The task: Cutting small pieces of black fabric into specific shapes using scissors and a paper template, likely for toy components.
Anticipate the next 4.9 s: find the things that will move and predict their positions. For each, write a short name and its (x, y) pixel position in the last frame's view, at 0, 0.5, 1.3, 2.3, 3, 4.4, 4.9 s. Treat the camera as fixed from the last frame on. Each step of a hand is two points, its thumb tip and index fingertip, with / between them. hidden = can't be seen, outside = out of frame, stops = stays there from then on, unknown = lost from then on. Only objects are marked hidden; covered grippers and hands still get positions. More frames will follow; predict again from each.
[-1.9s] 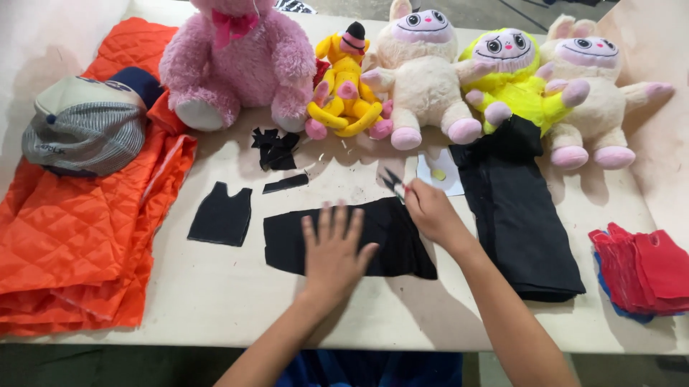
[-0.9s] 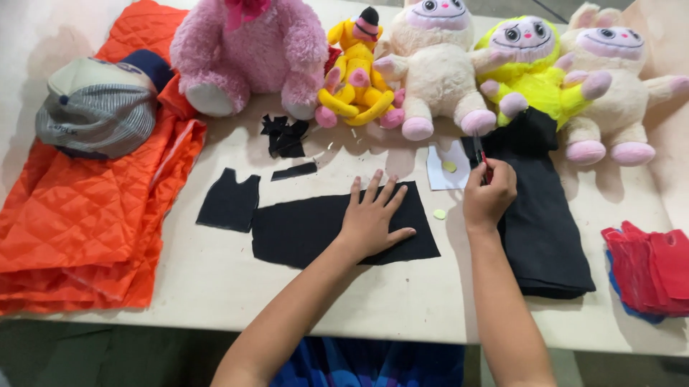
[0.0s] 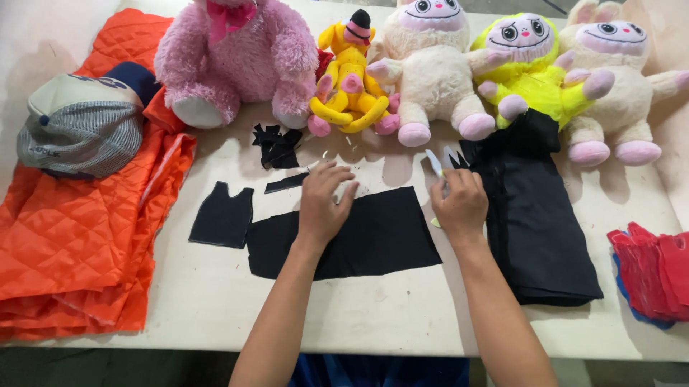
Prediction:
white paper vest template: (436, 164) (384, 206) (400, 214) stops
yellow tailor's chalk piece: (439, 175) (376, 233) (445, 171) (438, 174) stops
left hand: (358, 183)/(356, 177) (359, 186)/(358, 187) (408, 243)/(415, 226) (418, 236)/(414, 229) (419, 238)/(419, 227) stops
right hand: (442, 182)/(445, 176) (370, 236)/(374, 233) (442, 170)/(443, 174) (437, 173)/(437, 176) stops

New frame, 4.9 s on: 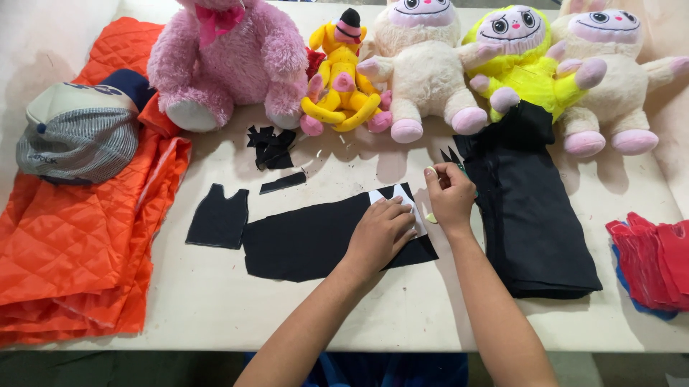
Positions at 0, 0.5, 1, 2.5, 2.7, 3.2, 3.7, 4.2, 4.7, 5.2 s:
yellow tailor's chalk piece: (430, 170) (429, 170) (430, 171) (418, 179) (419, 177) (420, 177) (420, 176) (422, 175) (419, 182) (419, 180)
left hand: (415, 231)/(415, 219) (415, 230)/(415, 220) (415, 231)/(414, 220) (408, 231)/(416, 220) (404, 236)/(415, 224) (400, 239)/(411, 226) (396, 241)/(413, 218) (393, 240)/(411, 221) stops
right hand: (429, 171)/(430, 172) (430, 171)/(431, 173) (430, 171)/(431, 173) (415, 180)/(418, 181) (418, 178)/(420, 181) (419, 175)/(419, 179) (420, 175)/(420, 177) (420, 174)/(420, 177) (419, 183)/(416, 181) (419, 182)/(417, 178)

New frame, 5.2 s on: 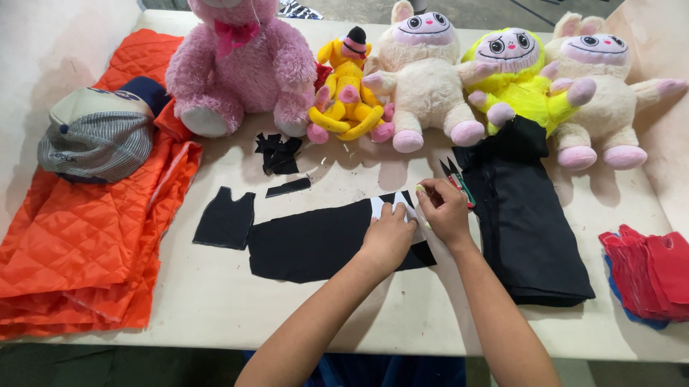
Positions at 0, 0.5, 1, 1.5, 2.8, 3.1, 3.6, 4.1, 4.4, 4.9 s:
yellow tailor's chalk piece: (420, 188) (421, 193) (415, 201) (416, 203) (414, 202) (406, 190) (406, 190) (405, 188) (407, 185) (420, 182)
right hand: (419, 189)/(418, 186) (421, 195)/(422, 191) (414, 200)/(416, 198) (416, 203)/(419, 202) (414, 202)/(418, 200) (406, 193)/(410, 192) (406, 193)/(410, 192) (405, 189)/(409, 190) (406, 186)/(410, 186) (421, 182)/(425, 176)

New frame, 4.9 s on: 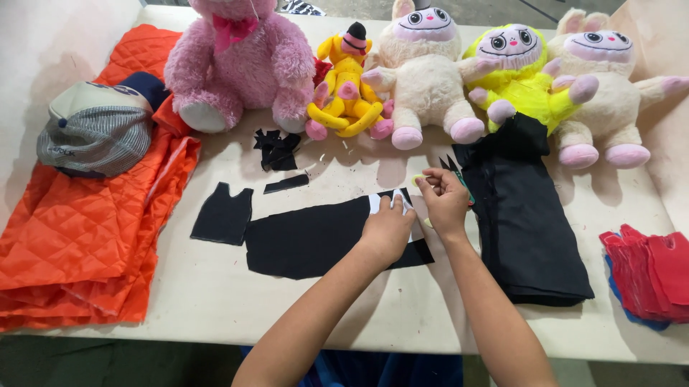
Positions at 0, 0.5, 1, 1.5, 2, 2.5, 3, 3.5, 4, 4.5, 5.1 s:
yellow tailor's chalk piece: (418, 178) (415, 179) (417, 181) (402, 187) hidden hidden hidden hidden hidden (389, 200) (392, 200)
right hand: (419, 179)/(423, 172) (419, 181)/(420, 175) (419, 184)/(418, 178) (408, 181)/(405, 185) (399, 182)/(398, 190) (399, 190)/(400, 197) (399, 180)/(398, 189) (398, 185)/(399, 196) (401, 185)/(396, 191) (393, 193)/(391, 197) (392, 197)/(393, 197)

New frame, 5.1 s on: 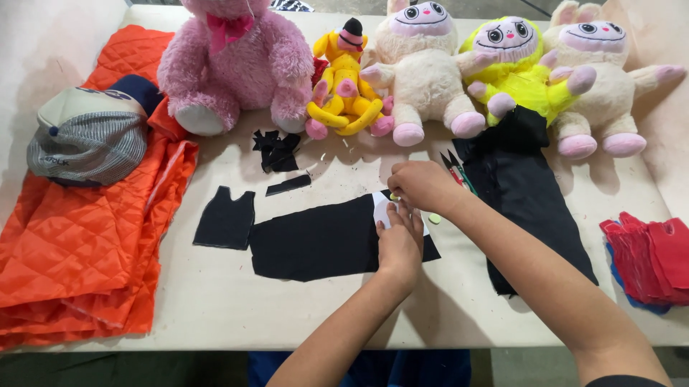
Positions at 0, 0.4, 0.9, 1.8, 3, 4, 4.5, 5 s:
yellow tailor's chalk piece: (395, 197) (396, 193) (394, 197) (392, 197) (388, 192) (434, 230) stops
left hand: (396, 248)/(412, 213) (391, 248)/(413, 210) (388, 250)/(411, 212) (392, 247)/(413, 215) (395, 245)/(414, 212) (392, 227)/(411, 216) (387, 226)/(408, 217) (385, 227)/(410, 217)
right hand: (396, 193)/(396, 194) (397, 189)/(400, 189) (402, 194)/(404, 195) (397, 196)/(399, 199) (392, 193)/(396, 198) (443, 233)/(442, 229) stops

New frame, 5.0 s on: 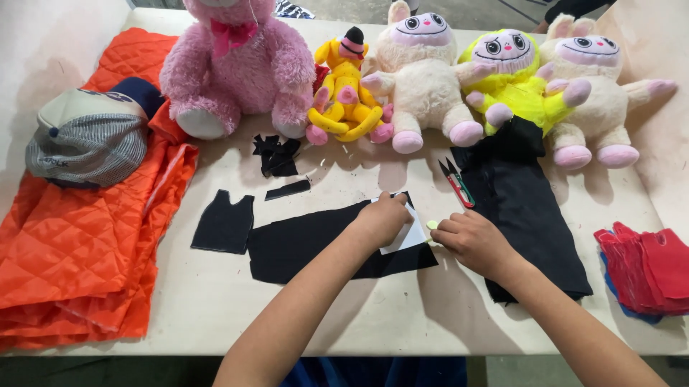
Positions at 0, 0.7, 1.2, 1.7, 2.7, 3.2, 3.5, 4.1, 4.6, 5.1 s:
yellow tailor's chalk piece: (432, 241) (426, 241) (417, 244) (400, 249) (419, 238) (427, 241) (434, 236) (429, 217) (424, 198) (374, 197)
left hand: (382, 234)/(407, 224) (383, 232)/(405, 226) (383, 231)/(405, 225) (383, 230)/(404, 226) (387, 242)/(407, 227) (389, 240)/(402, 226) (388, 239)/(402, 226) (391, 237)/(402, 227) (394, 254)/(408, 231) (398, 260)/(408, 222)
right hand: (440, 240)/(439, 239) (434, 239)/(433, 239) (426, 242)/(424, 244) (411, 246)/(408, 250) (430, 238)/(429, 240) (436, 242)/(436, 243) (451, 236)/(448, 237) (451, 228)/(457, 230) (425, 198)/(436, 207) (374, 192)/(371, 193)

